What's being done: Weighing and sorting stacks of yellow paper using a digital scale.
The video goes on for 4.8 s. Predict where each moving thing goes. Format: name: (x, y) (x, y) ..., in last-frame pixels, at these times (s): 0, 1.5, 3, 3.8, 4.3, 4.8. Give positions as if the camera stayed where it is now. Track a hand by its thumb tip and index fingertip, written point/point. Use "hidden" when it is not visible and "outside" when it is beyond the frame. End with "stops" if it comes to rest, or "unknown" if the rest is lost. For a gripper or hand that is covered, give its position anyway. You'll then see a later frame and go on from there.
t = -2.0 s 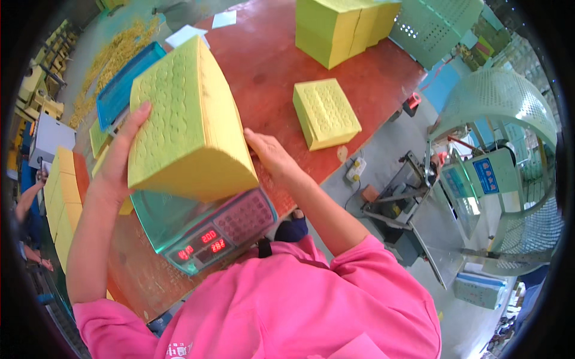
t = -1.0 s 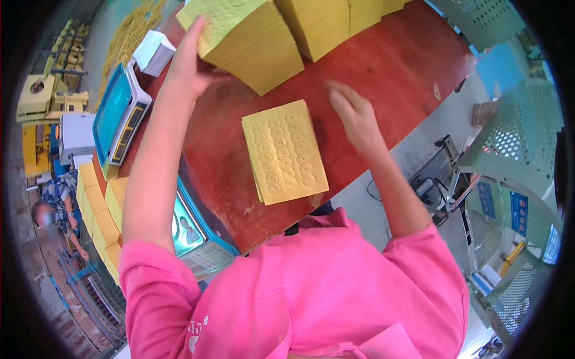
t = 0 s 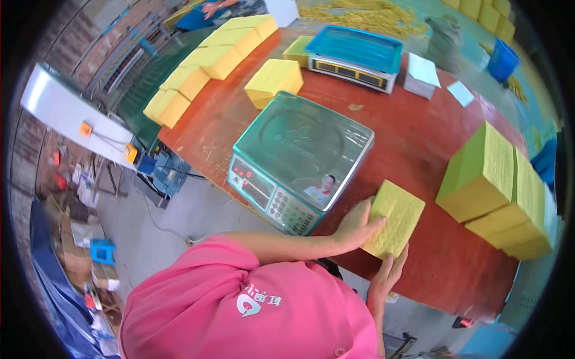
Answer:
yellow embossed paper stack: hidden (227, 68) (200, 173) (292, 123) (290, 135) (289, 137)
yellow embossed paper stack: hidden (223, 40) (201, 124) (201, 124) (207, 119) (195, 133)
left hand: (384, 219)/(380, 199) (224, 59)/(218, 52) (187, 170)/(182, 147) (270, 140)/(286, 125) (220, 140)/(213, 109) (176, 148)/(174, 127)
right hand: (390, 257)/(405, 241) (223, 37)/(230, 28) (210, 189)/(211, 187) (273, 134)/(284, 109) (286, 141)/(293, 115) (207, 121)/(221, 113)

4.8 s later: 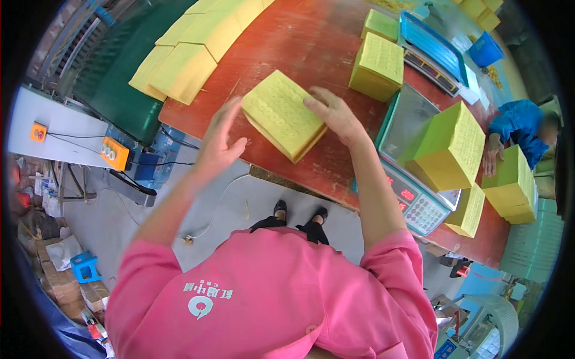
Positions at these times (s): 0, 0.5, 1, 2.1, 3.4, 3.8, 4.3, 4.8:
yellow embossed paper stack: (284, 115) (252, 167) (483, 144) (474, 122) (478, 134) stops
thin bunch of yellow sheets: hidden hidden hidden hidden hidden hidden (475, 212) (489, 225)
left hand: (245, 139)/(243, 104) (230, 177)/(244, 166) (471, 131)/(472, 106) (466, 91)/(457, 93) (403, 149)/(402, 134) (456, 174)/(460, 171) (459, 213)/(455, 223) (480, 238)/(477, 235)
right hand: (309, 100)/(315, 88) (268, 183)/(288, 161) (501, 168)/(482, 149) (492, 157)/(484, 144) (467, 234)/(470, 228) (469, 232)/(471, 230) (472, 237)/(474, 235) (485, 247)/(481, 241)

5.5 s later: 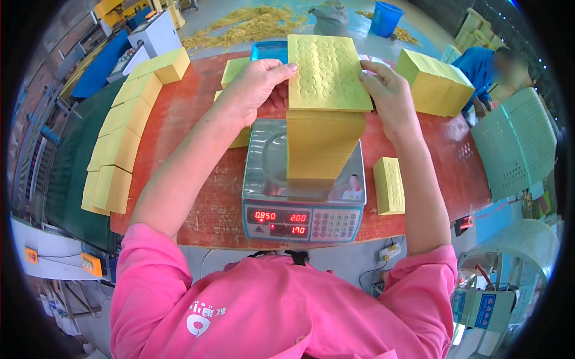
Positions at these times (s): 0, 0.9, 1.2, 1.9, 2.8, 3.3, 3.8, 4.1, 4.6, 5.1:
thin bunch of yellow sheets: (327, 74) (324, 86) hidden hidden hidden hidden hidden hidden hidden hidden
thin bunch of yellow sheets: hidden hidden hidden hidden hidden (406, 182) (401, 219) (399, 214) (334, 63) (325, 79)
left hand: (296, 68)/(293, 83) (288, 80)/(285, 100) (217, 135)/(232, 148) (217, 179)/(231, 187) (398, 212)/(402, 202) (396, 205)/(397, 200) (387, 239)/(392, 235) (383, 219)/(380, 215) (295, 51)/(294, 69) (293, 71)/(288, 88)
right hand: (362, 75)/(358, 67) (363, 94)/(361, 84) (391, 124)/(385, 112) (387, 169)/(379, 160) (423, 237)/(423, 229) (412, 244)/(412, 238) (413, 232)/(404, 227) (411, 235)/(406, 227) (371, 72)/(376, 50) (357, 87)/(362, 72)

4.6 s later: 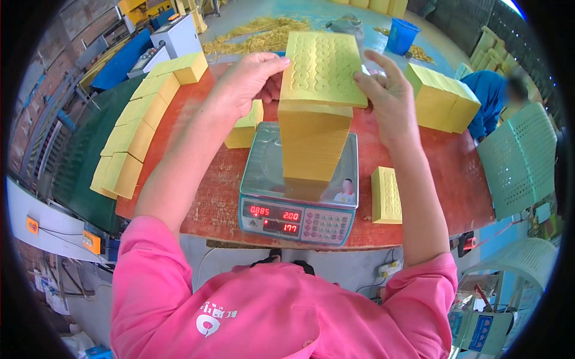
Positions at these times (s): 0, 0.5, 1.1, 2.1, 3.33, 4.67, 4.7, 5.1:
thin bunch of yellow sheets: (323, 69) (318, 85) (321, 86) hidden hidden hidden hidden hidden
yellow paper sheet: hidden hidden hidden hidden hidden (408, 191) (405, 191) (393, 194)
left hand: (289, 58)/(289, 74) (289, 77)/(285, 92) (289, 77)/(282, 93) (255, 93)/(261, 105) (271, 107)/(275, 100) (332, 202)/(335, 165) (322, 194)/(322, 156) (251, 177)/(239, 142)
right hand: (356, 77)/(364, 58) (347, 92)/(354, 79) (358, 97)/(354, 92) (373, 118)/(367, 110) (361, 145)/(353, 141) (416, 196)/(416, 182) (415, 197)/(414, 183) (403, 196)/(403, 183)

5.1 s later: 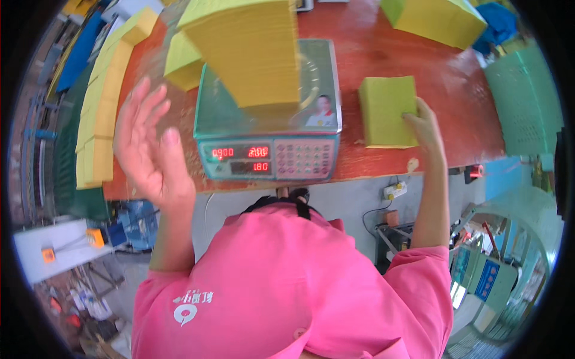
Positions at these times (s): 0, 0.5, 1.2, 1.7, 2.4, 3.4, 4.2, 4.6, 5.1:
yellow embossed paper stack: (261, 79) (261, 79) (284, 116) (331, 114) (470, 99) (493, 65) stops
yellow embossed paper stack: (244, 25) (244, 25) (253, 69) (300, 56) (485, 76) (500, 56) stops
left hand: (163, 127)/(133, 92) (120, 10)/(147, 6) (213, 50)/(238, 56) (252, 36)/(272, 49) (486, 77)/(474, 82) (502, 86)/(491, 78) (144, 134)/(158, 129) (98, 113)/(107, 108) (127, 29)/(125, 27)
right hand: (404, 114)/(403, 98) (358, 52)/(353, 41) (334, 109)/(336, 93) (337, 153)/(320, 150) (481, 112)/(472, 106) (483, 96)/(482, 93) (197, 122)/(183, 118) (142, 147)/(137, 143) (148, 116)/(144, 110)

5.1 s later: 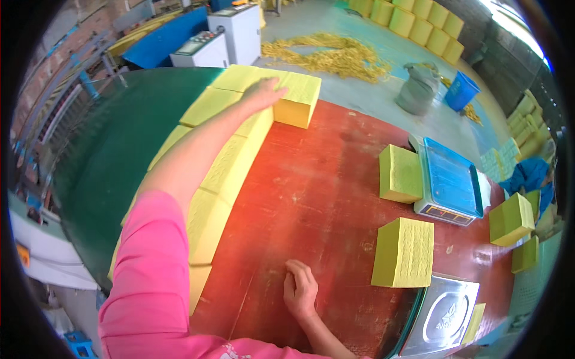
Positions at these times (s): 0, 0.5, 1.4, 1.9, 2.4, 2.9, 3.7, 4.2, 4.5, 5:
yellow embossed paper stack: (296, 99) (306, 116) (294, 353) (376, 357) (459, 299) (456, 314) stops
yellow embossed paper stack: (196, 285) (196, 285) (196, 285) (196, 285) (196, 285) (165, 286) outside (305, 349) (297, 358) outside
left hand: (287, 92)/(277, 81) (327, 101)/(322, 92) outside/(315, 357) outside/(379, 354) (454, 312)/(459, 303) (213, 294)/(174, 271) outside outside/(284, 356) outside outside
right hand: (290, 273)/(288, 265) (288, 279)/(287, 269) outside outside (480, 322)/(484, 308) (460, 346)/(471, 334) outside outside outside outside

